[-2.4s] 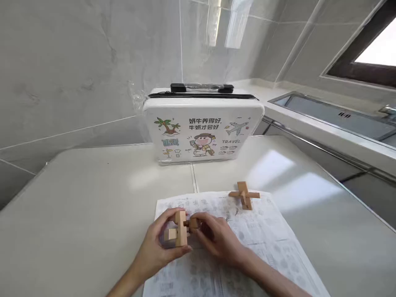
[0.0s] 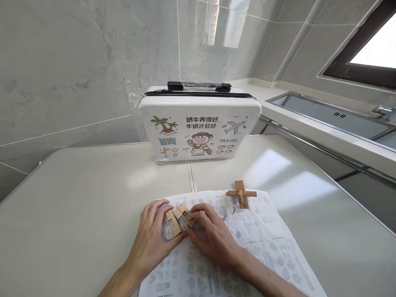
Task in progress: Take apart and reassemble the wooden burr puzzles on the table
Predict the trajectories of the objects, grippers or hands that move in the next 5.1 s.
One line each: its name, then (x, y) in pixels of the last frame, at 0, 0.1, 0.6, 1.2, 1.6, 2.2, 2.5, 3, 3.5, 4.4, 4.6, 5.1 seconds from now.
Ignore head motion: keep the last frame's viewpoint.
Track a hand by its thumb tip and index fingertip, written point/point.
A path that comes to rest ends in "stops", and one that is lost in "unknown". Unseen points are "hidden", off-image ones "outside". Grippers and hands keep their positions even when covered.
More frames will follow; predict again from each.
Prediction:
light wooden notched block: (173, 223) (173, 223) (167, 229) (162, 221) stops
light wooden notched block marked 2: (181, 219) (181, 220) (174, 226) (169, 217) stops
light wooden notched block: (187, 215) (186, 215) (180, 221) (175, 214) stops
left hand: (184, 230)/(174, 209) (185, 231)/(176, 208) (184, 230)/(182, 209) (181, 238)/(186, 223) (193, 261)/(196, 266) (193, 257)/(195, 265) stops
right hand: (193, 229)/(190, 223) (192, 229)/(189, 225) (190, 234)/(184, 233) (193, 233)/(186, 234) stops

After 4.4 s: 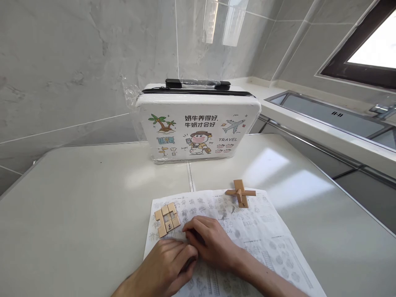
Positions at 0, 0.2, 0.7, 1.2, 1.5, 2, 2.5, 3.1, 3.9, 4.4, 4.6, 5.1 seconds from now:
brown wooden slat with side notch: (239, 196) (239, 196) (239, 196) (239, 196) (239, 196) (230, 199) (197, 245) (190, 252) (188, 254) (188, 256) (188, 257) (186, 249)
brown wooden slat with oval slot: (241, 193) (241, 193) (241, 193) (241, 193) (241, 193) (231, 199) (196, 241) (188, 255) (188, 256) (188, 257) (187, 259) (186, 251)
brown wooden slat with side notch: (241, 194) (241, 194) (241, 194) (241, 194) (241, 194) (228, 207) (197, 242) (186, 251) (185, 252) (185, 253) (185, 254) (191, 245)
left hand: (191, 258)/(194, 266) (191, 257)/(194, 265) (191, 257)/(194, 265) (191, 257)/(193, 263) (192, 260)/(196, 262) (193, 261)/(197, 263) (195, 285)/(176, 225) outside/(188, 224) outside/(189, 224) outside/(188, 224) outside/(187, 224) (196, 291)/(191, 231)
right hand: (188, 231)/(185, 236) (189, 231)/(185, 236) (188, 231)/(185, 236) (191, 226)/(189, 227) (228, 191)/(222, 199) (223, 205)/(224, 230) (204, 264)/(229, 277) (199, 247)/(219, 273) (198, 244)/(218, 275) (198, 246)/(217, 277) (200, 245)/(219, 273) (201, 239)/(220, 267)

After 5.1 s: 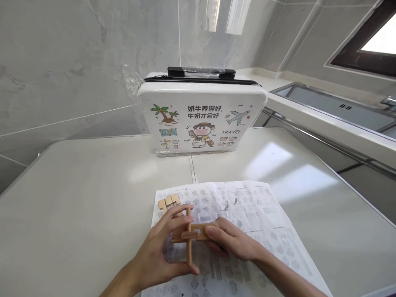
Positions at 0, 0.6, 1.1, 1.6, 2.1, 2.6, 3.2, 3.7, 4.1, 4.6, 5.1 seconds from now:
brown wooden slat with side notch: (189, 235) (182, 233) (189, 241) (185, 234) (182, 232) (177, 242) (177, 242) (177, 242) (177, 242) (177, 242) (177, 228)
brown wooden slat with oval slot: (189, 238) (203, 198) (206, 192) (202, 200) (200, 208) (196, 239) (186, 242) (193, 247) (201, 265) (193, 260) (189, 231)
brown wooden slat with side notch: (193, 233) (207, 199) (210, 194) (205, 201) (205, 208) (198, 235) (204, 232) (218, 189) (215, 192) (214, 193) (210, 192)
left hand: (198, 275)/(193, 220) (186, 236)/(190, 235) (195, 242)/(196, 243) (191, 232)/(191, 220) (189, 230)/(183, 223) (199, 293)/(182, 208) (185, 265)/(180, 211) (186, 259)/(197, 221) (191, 286)/(217, 257) (195, 287)/(207, 257) (182, 236)/(197, 217)
right hand: (203, 227)/(222, 254) (217, 199)/(222, 226) (219, 195)/(224, 221) (216, 202)/(223, 229) (213, 207)/(226, 231) (208, 228)/(227, 251) (213, 224)/(234, 240) (228, 192)/(235, 216) (224, 194)/(231, 219) (222, 195)/(225, 222) (219, 196)/(217, 219)

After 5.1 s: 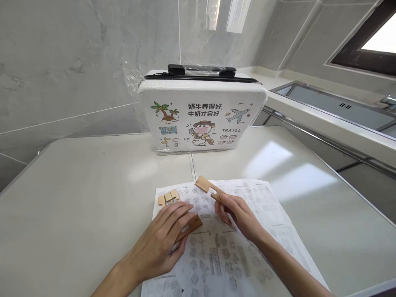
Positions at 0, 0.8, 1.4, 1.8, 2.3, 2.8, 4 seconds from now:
brown wooden slat with side notch: (177, 225) (177, 212) (177, 208) (179, 206) (175, 206) stops
brown wooden slat with oval slot: (189, 228) (187, 219) (186, 215) (187, 213) (184, 212) (181, 213) (181, 213)
brown wooden slat with side notch: (210, 190) (193, 237) (192, 229) (190, 226) (186, 224) stops
printed paper instruction sheet: (228, 232) (227, 230) (224, 226) (224, 224) (223, 232) (224, 227) (224, 227)
left hand: (182, 233)/(197, 215) (194, 243)/(197, 231) (191, 234)/(196, 223) (190, 231)/(195, 214) (188, 226)/(190, 206) (150, 188)/(147, 185) (147, 194)/(146, 185)
right hand: (219, 193)/(217, 216) (203, 235)/(213, 251) (202, 223)/(198, 217) (203, 215)/(200, 214) (198, 230)/(206, 234) (202, 218)/(207, 227) (203, 220)/(210, 228)

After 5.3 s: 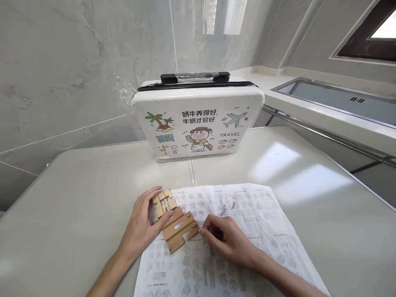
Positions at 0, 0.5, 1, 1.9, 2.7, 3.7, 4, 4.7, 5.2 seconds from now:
light wooden notched block: (158, 206) (158, 207) (153, 204) (223, 204) (224, 203) (207, 195) (214, 198) (218, 200) (217, 200)
light wooden notched block marked 2: (165, 202) (164, 203) (158, 199) (228, 204) (230, 203) (241, 196) (234, 194) (240, 192) (247, 197)
light wooden notched block: (171, 199) (170, 199) (165, 196) (233, 203) (237, 203) (235, 188) (236, 186) (232, 185) (225, 187)
left hand: (170, 209)/(161, 191) (174, 206)/(164, 190) (167, 202)/(156, 189) (231, 217)/(216, 183) (226, 205)/(217, 186) (208, 199)/(210, 190) (211, 200)/(219, 196) (222, 204)/(222, 193) (214, 201)/(215, 189)
right hand: (200, 231)/(207, 240) (200, 231)/(207, 241) (199, 232)/(208, 240) (231, 185)/(208, 187) (229, 187)/(214, 192) (239, 179)/(226, 182) (236, 181)/(224, 182) (238, 182)/(231, 196) (236, 184)/(224, 182)

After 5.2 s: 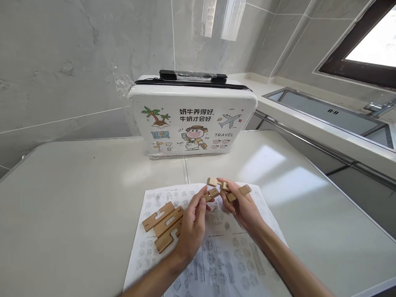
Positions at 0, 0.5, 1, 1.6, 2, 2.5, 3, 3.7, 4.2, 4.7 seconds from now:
light wooden notched block: (211, 196) (214, 194) (208, 193) (208, 190) (208, 190) (205, 191) (213, 196) (216, 202) (213, 206) (211, 206)
light wooden notched block marked 2: (239, 193) (239, 195) (235, 205) (228, 211) (223, 216) (233, 204) (233, 187) (228, 199) (226, 202) (222, 201)
light wooden notched block: (218, 184) (218, 181) (210, 191) (207, 192) (205, 195) (202, 195) (208, 201) (215, 207) (218, 209) (215, 207)
left hand: (207, 198)/(208, 187) (217, 202)/(214, 189) (215, 200)/(214, 197) (205, 197)/(207, 204) (206, 197)/(207, 205) (201, 194)/(205, 211) (207, 196)/(213, 211) (218, 203)/(218, 214) (219, 207)/(215, 201) (217, 206)/(212, 196)
right hand: (228, 182)/(217, 180) (229, 183)/(222, 184) (219, 196)/(216, 194) (215, 203)/(216, 198) (213, 208)/(213, 204) (219, 197)/(215, 189) (241, 176)/(232, 186) (228, 190)/(222, 194) (224, 199)/(222, 198) (222, 200)/(217, 196)

